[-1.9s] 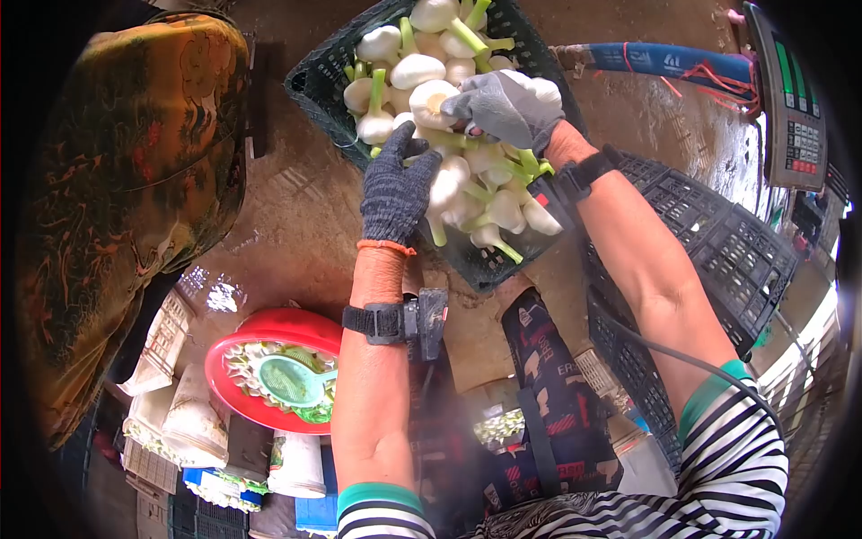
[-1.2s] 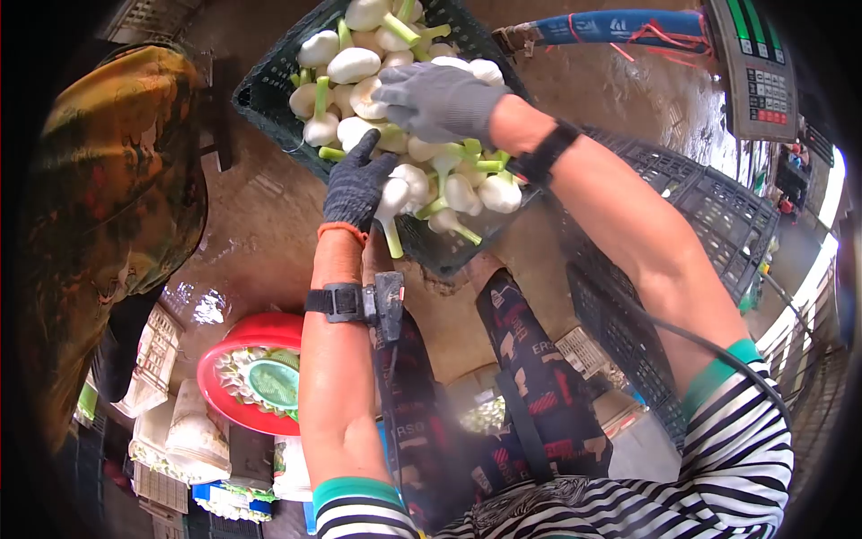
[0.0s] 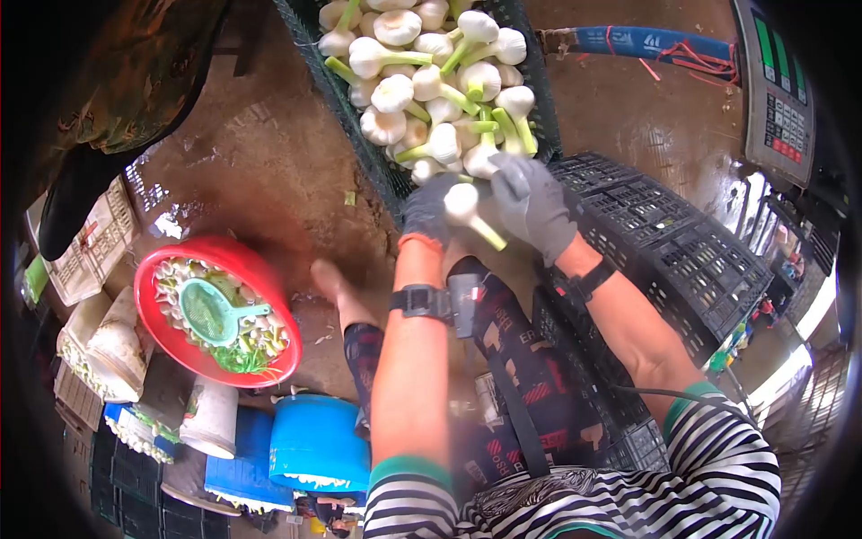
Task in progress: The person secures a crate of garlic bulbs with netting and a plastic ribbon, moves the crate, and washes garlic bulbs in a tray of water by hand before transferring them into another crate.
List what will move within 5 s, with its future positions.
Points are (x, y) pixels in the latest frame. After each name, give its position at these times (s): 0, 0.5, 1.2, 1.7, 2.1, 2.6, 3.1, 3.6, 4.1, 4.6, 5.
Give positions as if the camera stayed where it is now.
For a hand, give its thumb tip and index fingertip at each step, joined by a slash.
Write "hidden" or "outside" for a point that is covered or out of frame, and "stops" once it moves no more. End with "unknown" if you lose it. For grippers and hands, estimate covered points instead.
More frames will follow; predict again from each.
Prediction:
garlic bulb with green stem: (462, 203) (405, 279) (423, 232) (446, 208) (442, 214) (383, 252) (302, 307) (276, 368) (241, 348) (241, 348) hidden
green plastic ribbon: hidden hidden hidden hidden hidden hidden hidden hidden (242, 378) (259, 388) (249, 357)
left hand: (468, 205)/(457, 188) (412, 272)/(407, 255) (417, 205)/(408, 190) (436, 186)/(431, 169) (427, 184)/(425, 173) (381, 244)/(382, 226) (277, 312)/(286, 298) (260, 373)/(266, 366) (254, 384)/(258, 381) (254, 359)/(261, 359) (243, 376)/(249, 379)
right hand: (498, 184)/(497, 161) (464, 163)/(465, 154) (454, 188)/(458, 185) (456, 110)/(448, 89) (465, 97)/(457, 76) (506, 133)/(515, 140) (412, 215)/(404, 196) (280, 367)/(277, 358) (250, 372)/(244, 370) (270, 390)/(273, 387) (270, 374)/(280, 377)

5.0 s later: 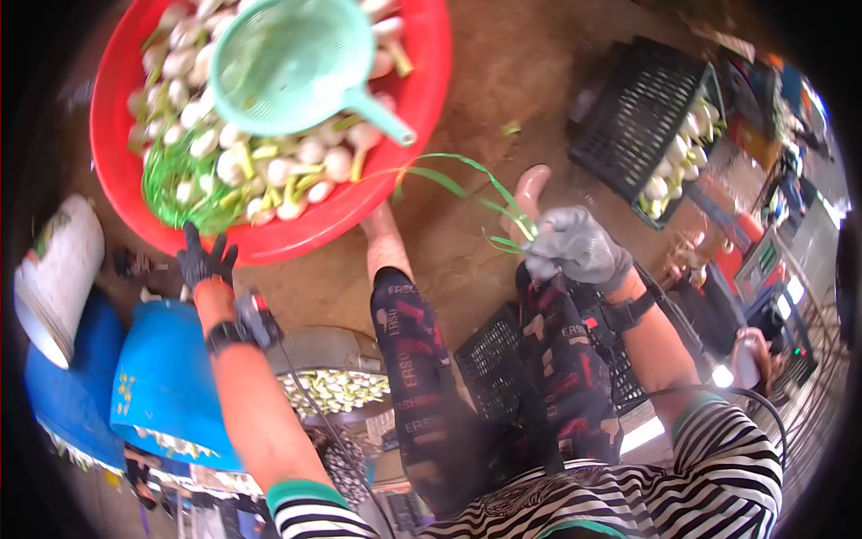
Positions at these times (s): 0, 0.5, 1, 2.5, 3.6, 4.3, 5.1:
green plastic ribbon: (478, 182) (528, 210) (674, 250) (635, 328) (612, 296) stops
green mesh net bag: (681, 155) (681, 155) (681, 155) (681, 155) (669, 155) (654, 148) (683, 171)
left hand: (199, 222)/(189, 235) (530, 251)/(531, 231) (414, 307)/(394, 296) (768, 323)/(767, 301) (633, 174)/(623, 160) (594, 169)/(588, 160) (676, 218)/(683, 204)
right hand: (543, 238)/(533, 251) (604, 257)/(592, 262) (706, 323)/(699, 322) (693, 342)/(689, 341) (660, 219)/(660, 207) (657, 225)/(657, 223) (660, 226)/(656, 221)

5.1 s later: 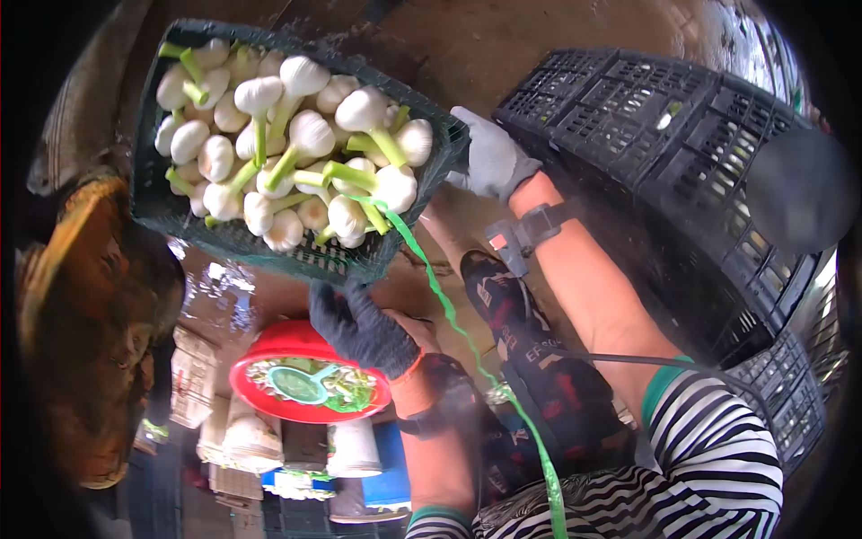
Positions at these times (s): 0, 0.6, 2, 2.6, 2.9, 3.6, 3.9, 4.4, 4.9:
green mesh net bag: (290, 148) (284, 134) (283, 150) (233, 156) (230, 157) (252, 142) (242, 138) (224, 142) (190, 169)
left hand: (347, 280)/(316, 281) (457, 128)/(446, 118) (361, 306)/(343, 288) (165, 275)/(168, 264) (197, 239)/(195, 234) (172, 229)/(190, 215) (154, 210)/(175, 200) (155, 215)/(158, 201) (132, 222)/(132, 223)
right hand: (462, 113)/(443, 128) (463, 141)/(456, 113) (374, 284)/(377, 281) outside (137, 90)/(144, 70) (171, 27)/(203, 30) (179, 37)/(206, 36) (152, 34)/(158, 31) (115, 129)/(110, 127)

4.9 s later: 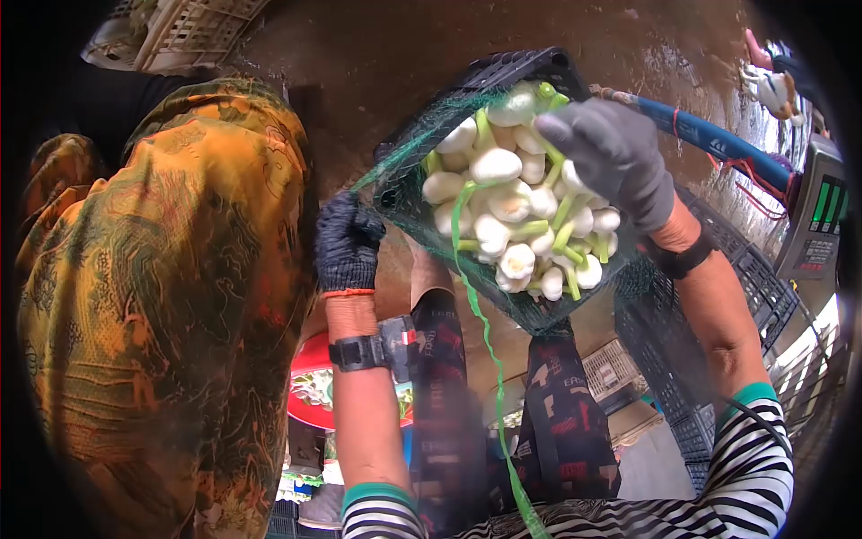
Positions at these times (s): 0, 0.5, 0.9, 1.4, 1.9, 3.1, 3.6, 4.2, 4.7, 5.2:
green mesh net bag: (505, 202) (511, 205) (505, 202) (512, 205) (524, 212) (537, 227) (550, 204) (561, 209) (579, 228) (583, 229)
left hand: (345, 200)/(347, 203) (370, 192)/(368, 188) (361, 193)/(366, 195) (392, 198)/(396, 194) (408, 205)/(393, 197) (490, 224)/(494, 199) (426, 136)/(423, 117) (457, 125)/(444, 88) (576, 174)/(570, 169) (609, 277)/(607, 272)
right hand: (552, 133)/(551, 123) (561, 113)/(564, 111) (553, 105)/(552, 103) (582, 107)/(577, 110) (609, 138)/(608, 111) (559, 200)/(554, 179) (663, 292)/(667, 281) (615, 312)/(625, 299) (637, 291)/(631, 288) (632, 296)/(634, 291)

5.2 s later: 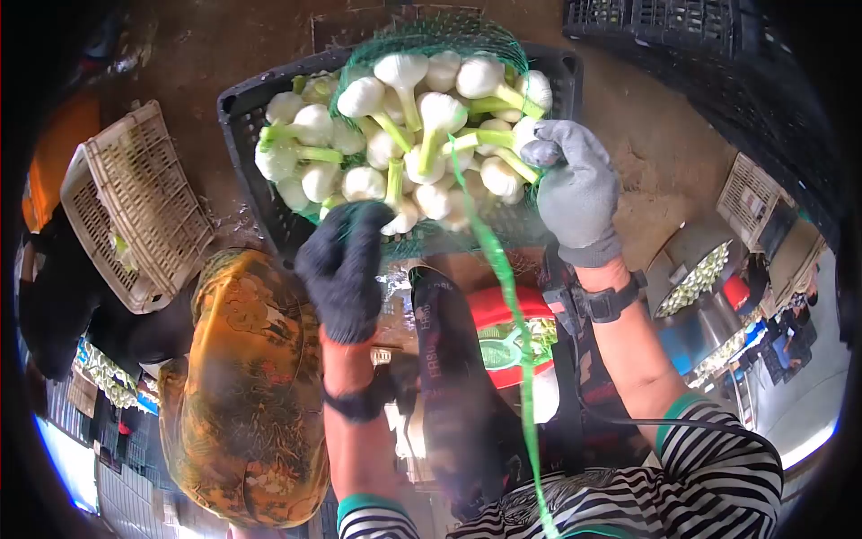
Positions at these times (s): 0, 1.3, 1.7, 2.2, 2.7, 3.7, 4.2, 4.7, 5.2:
green mesh net bag: (411, 141) (401, 146) (402, 161) (424, 146) (430, 146) (427, 144) (436, 141) (449, 132) (434, 138)
left hand: (365, 221)/(371, 211) (433, 180)/(411, 146) (457, 174)/(379, 133) (467, 158)/(454, 148) (460, 169)/(454, 154) (458, 187)/(449, 180) (466, 185)/(455, 178) (475, 191)/(475, 163) (476, 178)/(474, 162)
right hand: (550, 147)/(544, 139) (428, 180)/(421, 158) (471, 70)/(475, 7) (638, 179)/(649, 147) (489, 248)/(490, 231) (616, 196)/(650, 138) (486, 188)/(478, 169) (491, 203)/(490, 196) (565, 215)/(572, 159)

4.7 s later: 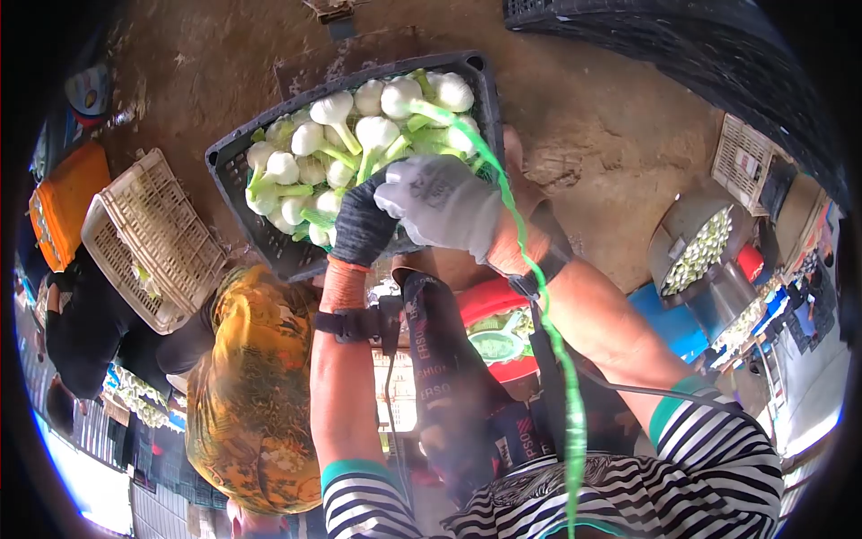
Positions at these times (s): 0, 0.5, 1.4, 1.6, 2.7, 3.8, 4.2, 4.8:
green mesh net bag: (364, 155) (363, 159) (367, 158) (369, 158) (362, 162) (341, 169) (340, 170) (351, 163)
left hand: (402, 197)/(399, 173) (403, 185)/(402, 172) (404, 180)/(398, 175) (407, 172)/(402, 170) (368, 130)/(363, 131) (398, 214)/(349, 152) (411, 176)/(389, 131) (411, 155)/(408, 120)
right hand: (398, 206)/(397, 200) (490, 202)/(476, 152) (397, 200)/(386, 172) (404, 182)/(401, 180) (399, 190)/(402, 177) (403, 192)/(402, 180) (394, 191)/(385, 182) (421, 210)/(417, 194)

